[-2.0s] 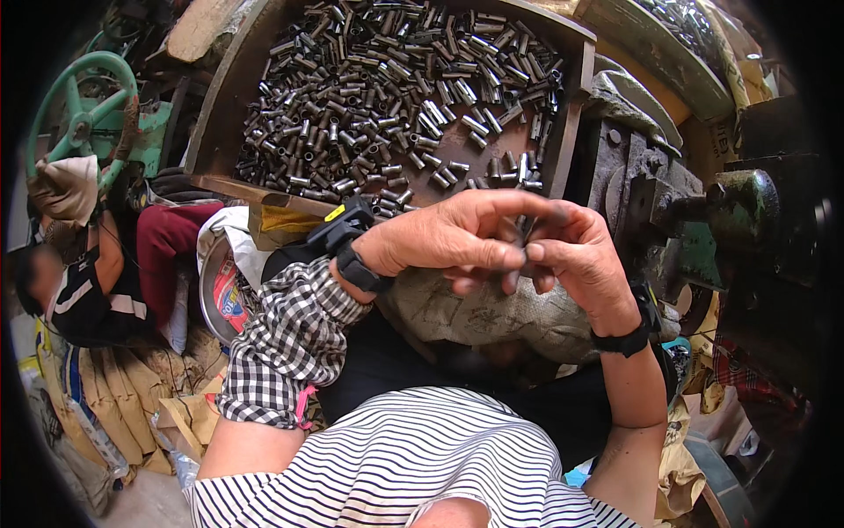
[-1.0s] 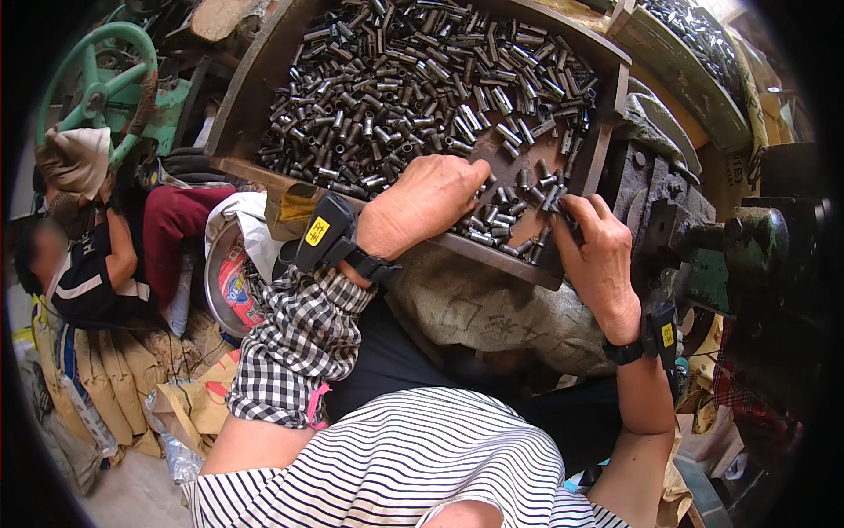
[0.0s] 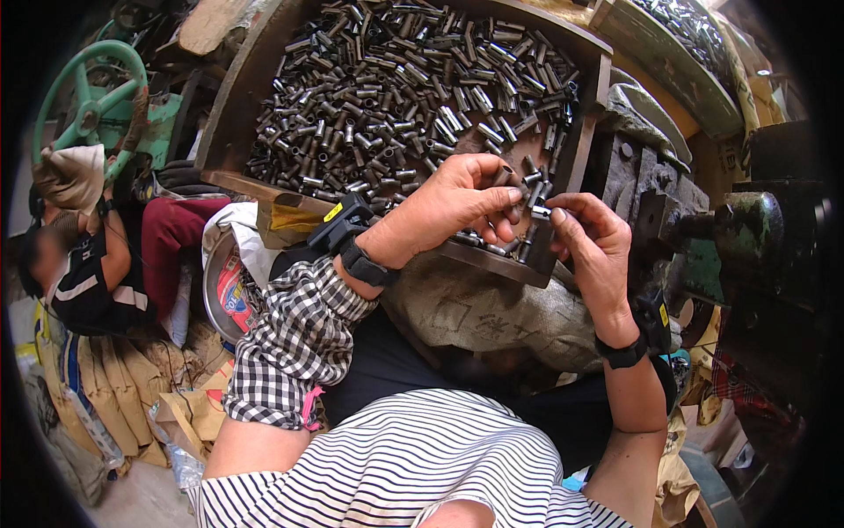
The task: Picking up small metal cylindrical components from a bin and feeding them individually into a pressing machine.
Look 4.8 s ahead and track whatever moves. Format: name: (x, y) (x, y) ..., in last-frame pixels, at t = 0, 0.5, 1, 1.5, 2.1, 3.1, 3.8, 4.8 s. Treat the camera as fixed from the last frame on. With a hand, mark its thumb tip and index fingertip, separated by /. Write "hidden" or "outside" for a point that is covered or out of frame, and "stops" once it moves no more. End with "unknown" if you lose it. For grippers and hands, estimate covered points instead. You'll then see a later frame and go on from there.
handful of small metal tubes: (502, 178) (506, 179) (504, 182) (525, 223) (437, 147) (502, 190) (501, 180) (485, 176)
small metal tube: hidden hidden hidden hidden hidden (548, 215) (545, 209) (525, 196)
left hand: (518, 192)/(522, 194) (518, 190)/(527, 188) (521, 190)/(523, 196) (529, 227)/(547, 205) (450, 160)/(456, 148) (516, 203)/(513, 193) (525, 195)/(530, 194) (507, 188)/(508, 183)
right hand: (556, 214)/(550, 205) (561, 209)/(557, 205) (564, 207)/(562, 207) (549, 220)/(551, 211) (520, 139)/(523, 133) (566, 215)/(565, 215) (570, 208)/(563, 210) (644, 352)/(660, 332)

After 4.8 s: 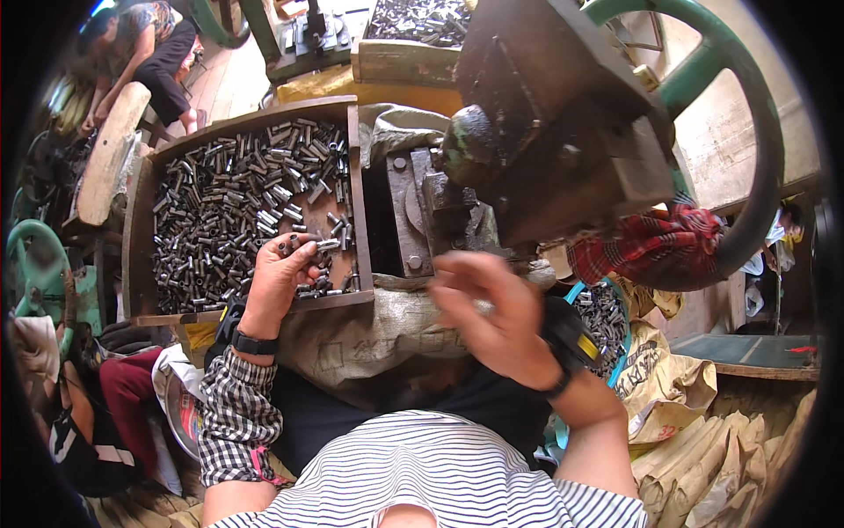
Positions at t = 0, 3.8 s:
handful of small metal tubes: (293, 246) (427, 198)
green press handwheel with red plaid cloth: (666, 244) (707, 250)
left hand: (310, 246)/(313, 242) (422, 195)/(426, 194)
right hand: (444, 294)/(452, 271) (754, 225)/(771, 200)

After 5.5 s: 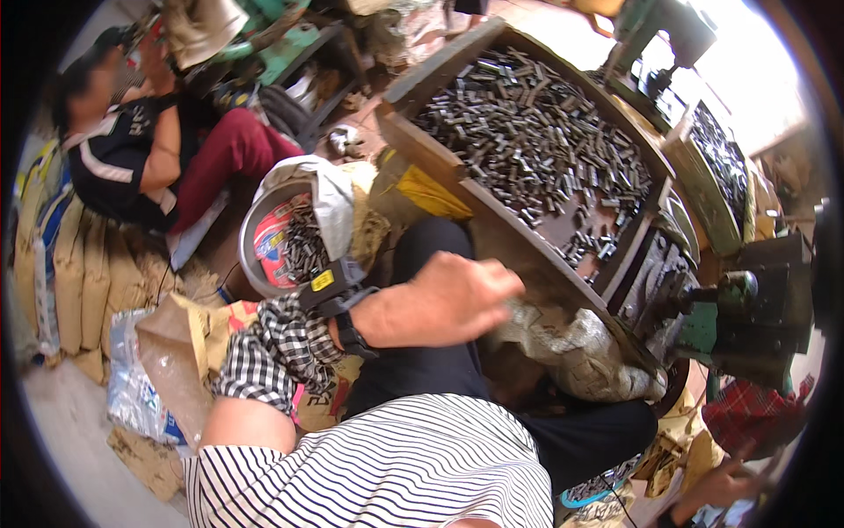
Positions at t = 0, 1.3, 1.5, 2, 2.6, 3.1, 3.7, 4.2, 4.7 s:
small metal tube: hidden (600, 243) (611, 249) (609, 258) (609, 260) (608, 257) (597, 276) hidden hidden
left hand: (508, 319)/(513, 294) (544, 204)/(552, 198) (539, 204)/(550, 198) (566, 215)/(570, 209) (597, 246)/(599, 244) (603, 244)/(605, 245) (604, 289)/(610, 278) (566, 239)/(564, 230) (560, 239)/(556, 229)

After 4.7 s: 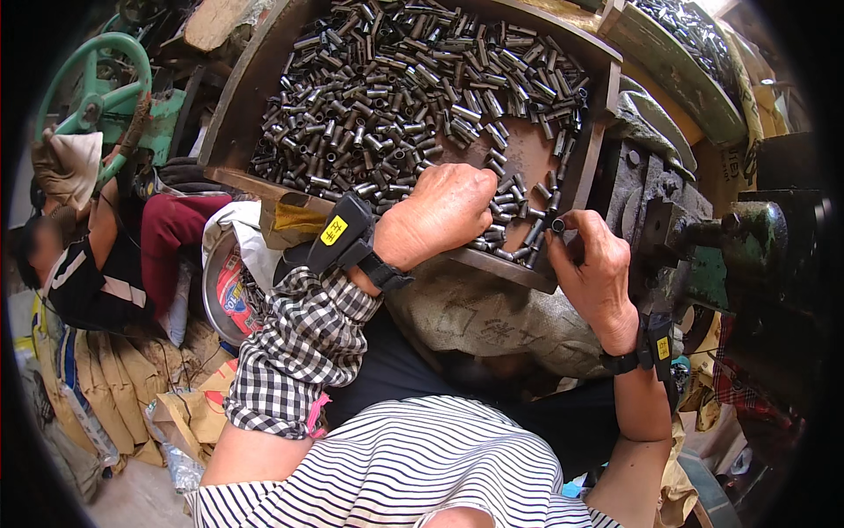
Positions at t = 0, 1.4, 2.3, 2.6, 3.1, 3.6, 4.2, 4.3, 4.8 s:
small metal tube: hidden hidden hidden hidden hidden hidden (547, 156) (548, 184) (551, 218)
handful of small metal tubes: hidden (515, 182) (518, 184) (520, 191) (536, 210) (522, 196) hidden hidden hidden
left hand: (483, 205)/(473, 195) (529, 190)/(534, 194) (533, 197)/(540, 197) (540, 203)/(545, 199) (546, 229)/(555, 207) (522, 199)/(536, 168) (492, 190)/(488, 173) (495, 186)/(488, 174) (522, 193)/(513, 179)
right hand: (555, 238)/(568, 224) (566, 222)/(560, 217) (577, 218)/(573, 216) (582, 215)/(579, 214) (578, 219)/(580, 217) (560, 190)/(561, 190) (545, 164)/(561, 154) (554, 196)/(567, 185) (565, 230)/(568, 219)

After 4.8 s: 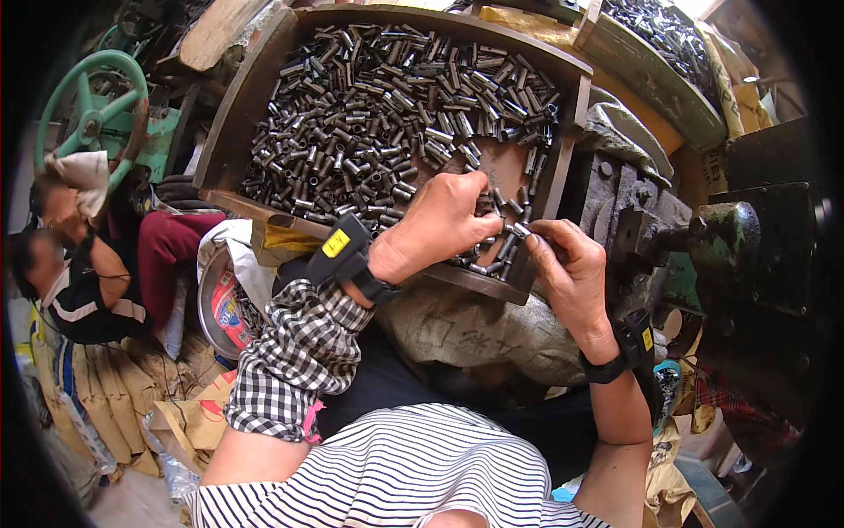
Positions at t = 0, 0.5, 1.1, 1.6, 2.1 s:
handful of small metal tubes: hidden (490, 190) (494, 198) (505, 225) (471, 200)
left hand: (493, 208)/(485, 195) (505, 203)/(513, 203) (510, 215)/(517, 214) (527, 252)/(522, 238) (474, 206)/(477, 196)
right hand: (534, 242)/(537, 232) (547, 230)/(537, 232) (549, 233)/(539, 235) (540, 248)/(538, 249) (586, 361)/(617, 329)

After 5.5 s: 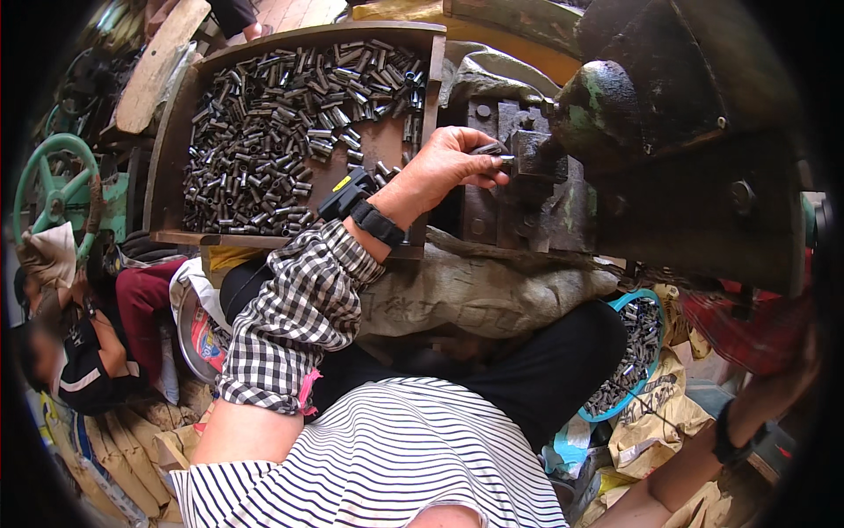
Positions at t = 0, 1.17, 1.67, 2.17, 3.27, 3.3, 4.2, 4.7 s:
handful of small metal tubes: (491, 152) (506, 161) (487, 162) hidden hidden hidden hidden hidden
green press handwheel with red plaid cloth: (745, 330) hidden (728, 332) (691, 300) stops
left hand: (504, 158)/(505, 151) (503, 156)/(506, 152) (472, 157)/(468, 153) (343, 191)/(342, 174) (341, 212)/(339, 203) (342, 212)/(340, 204) (375, 184)/(386, 178) (376, 181)/(389, 175)

